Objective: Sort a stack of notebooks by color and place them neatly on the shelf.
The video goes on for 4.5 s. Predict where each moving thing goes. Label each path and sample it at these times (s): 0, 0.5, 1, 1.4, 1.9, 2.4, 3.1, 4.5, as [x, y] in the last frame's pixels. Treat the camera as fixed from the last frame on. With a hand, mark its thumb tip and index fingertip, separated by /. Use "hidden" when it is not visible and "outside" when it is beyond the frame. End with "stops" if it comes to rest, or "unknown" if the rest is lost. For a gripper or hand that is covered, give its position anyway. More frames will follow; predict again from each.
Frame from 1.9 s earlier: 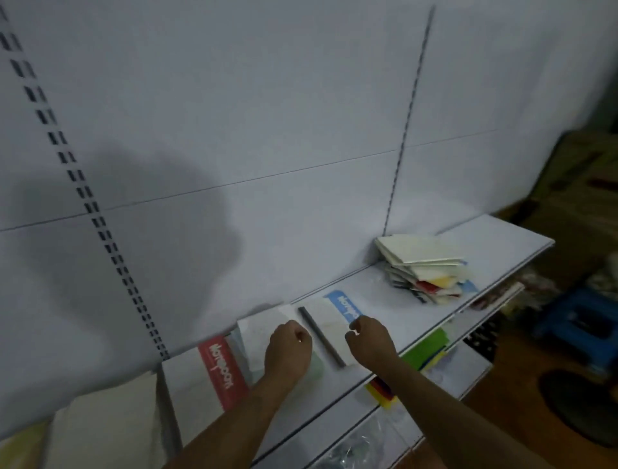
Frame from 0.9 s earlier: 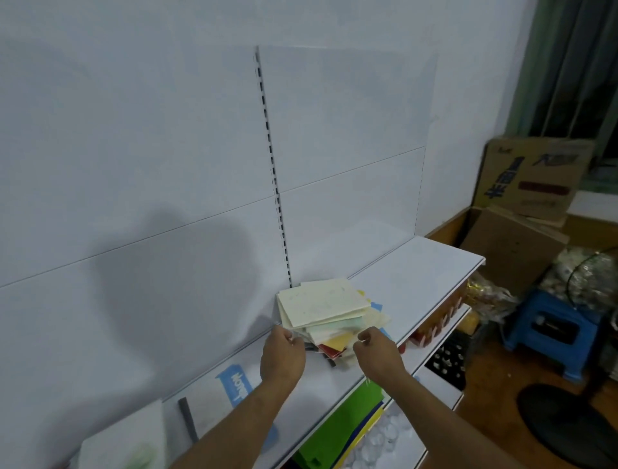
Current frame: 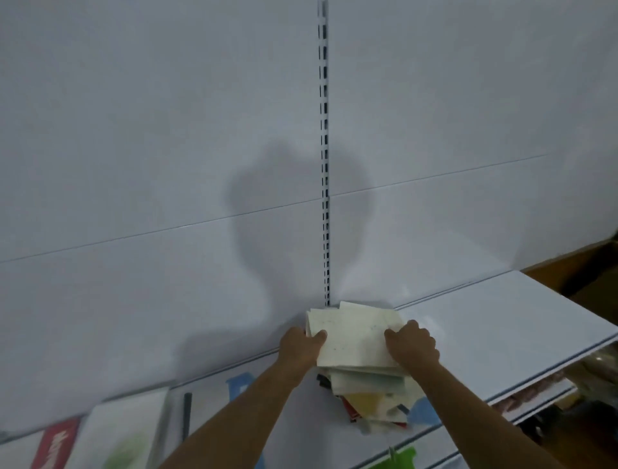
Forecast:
speckled cream notebooks: [357, 337] [361, 341] [297, 333] [284, 326] [320, 335] [282, 353] outside outside
left hand: [325, 330]/[313, 336] [328, 339]/[322, 336] [252, 328]/[253, 328] [296, 349]/[280, 326] [304, 346]/[300, 324] [270, 347]/[266, 333] outside outside
right hand: [391, 330]/[407, 332] [393, 325]/[410, 331] [331, 307]/[343, 314] [327, 330]/[344, 323] [377, 323]/[375, 327] [322, 332]/[319, 346] outside outside

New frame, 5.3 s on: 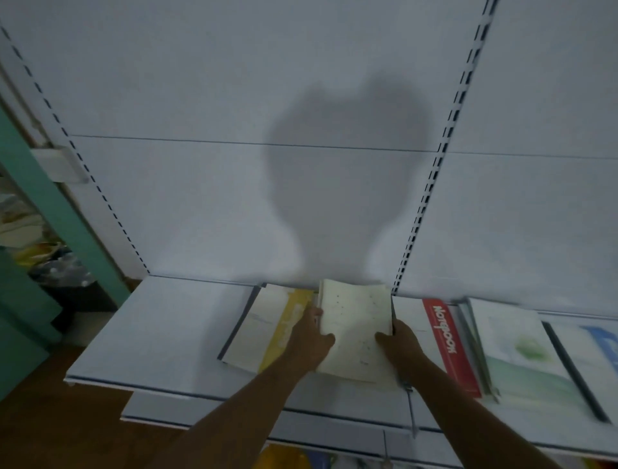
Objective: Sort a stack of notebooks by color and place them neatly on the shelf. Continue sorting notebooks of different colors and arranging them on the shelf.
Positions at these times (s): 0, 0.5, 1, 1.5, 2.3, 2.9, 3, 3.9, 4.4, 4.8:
left hand: [332, 335]/[321, 311] [337, 338]/[323, 312] [354, 303]/[348, 294] outside outside outside outside outside outside outside
right hand: [377, 335]/[378, 326] [375, 335]/[387, 330] [412, 311]/[423, 305] outside unknown

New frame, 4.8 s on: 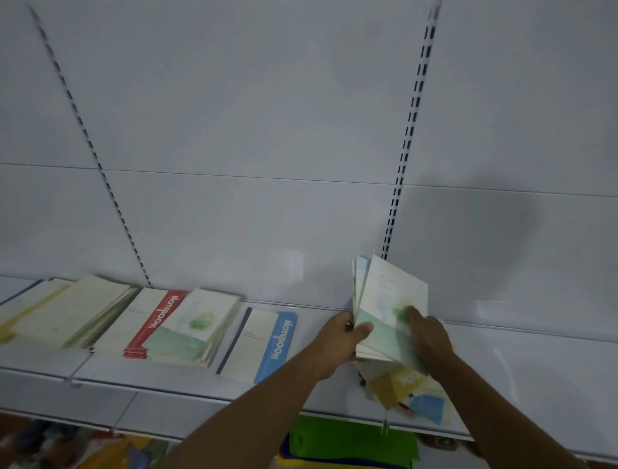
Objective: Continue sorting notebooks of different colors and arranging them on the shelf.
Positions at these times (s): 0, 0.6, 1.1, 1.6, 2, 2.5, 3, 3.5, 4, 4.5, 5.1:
white and green notebooks: [391, 312] [220, 333] outside outside [72, 337] [182, 319] [197, 323] [191, 324] [197, 314] stops
white notebooks with yellow stripe: [396, 384] [396, 384] [396, 384] [396, 384] [396, 384] [396, 384] [396, 384] [396, 384] [396, 384] [396, 384] [394, 357]
left hand: [370, 324]/[369, 323] [193, 351]/[185, 352] outside outside [8, 343]/[13, 355] [142, 315]/[148, 314] [163, 318]/[166, 315] [156, 314]/[161, 306] [186, 297]/[184, 299] [313, 357]/[313, 358] [360, 341]/[359, 330]
right hand: [407, 306]/[408, 326] [228, 314]/[242, 315] outside/[21, 391] outside [69, 316]/[101, 313] [193, 306]/[210, 309] [202, 316]/[217, 315] [198, 318]/[212, 324] [232, 316]/[247, 316] [363, 405]/[355, 415] [415, 393]/[412, 398]

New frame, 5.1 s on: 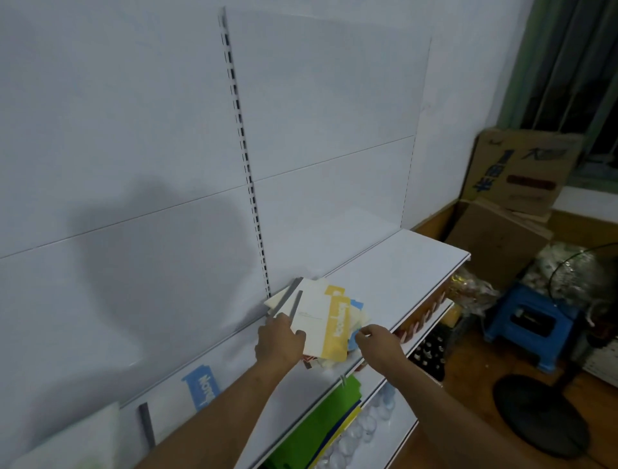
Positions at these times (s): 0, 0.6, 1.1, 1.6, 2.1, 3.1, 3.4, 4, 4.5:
white notebooks with yellow stripe: [319, 324] [322, 333] [325, 331] [315, 316] [252, 343] outside outside hidden outside
left hand: [298, 329]/[289, 323] [300, 297]/[282, 302] [305, 289]/[301, 294] [298, 288]/[295, 294] [226, 328]/[230, 343] unknown
right hand: [358, 330]/[356, 337] [338, 306]/[342, 313] [333, 300]/[338, 315] [329, 284]/[333, 298] [261, 308]/[267, 311] outside unknown

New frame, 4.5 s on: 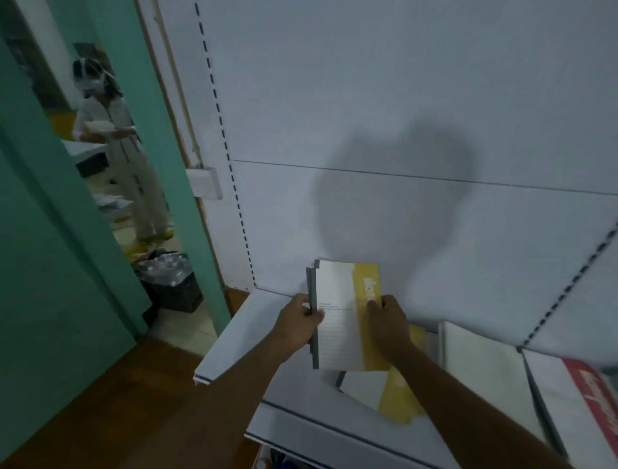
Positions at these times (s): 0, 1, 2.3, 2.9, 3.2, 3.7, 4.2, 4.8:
white notebooks with yellow stripe: [348, 315] [381, 360] hidden hidden hidden hidden hidden hidden
left hand: [321, 310]/[316, 302] [357, 344]/[351, 342] outside outside outside outside outside outside
right hand: [372, 302]/[372, 307] [405, 349]/[406, 354] unknown

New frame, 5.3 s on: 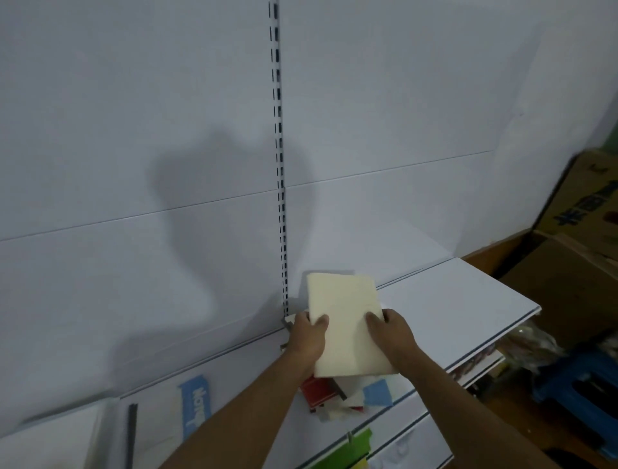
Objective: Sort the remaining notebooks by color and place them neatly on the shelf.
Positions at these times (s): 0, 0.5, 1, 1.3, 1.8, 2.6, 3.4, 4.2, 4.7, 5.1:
plain cream notebook: [348, 324] [301, 318] [12, 466] outside hidden hidden outside outside outside hidden
left hand: [324, 313]/[316, 317] [269, 313]/[263, 324] outside unknown
right hand: [370, 312]/[372, 316] [325, 301]/[326, 303] [56, 413]/[70, 406] outside unknown

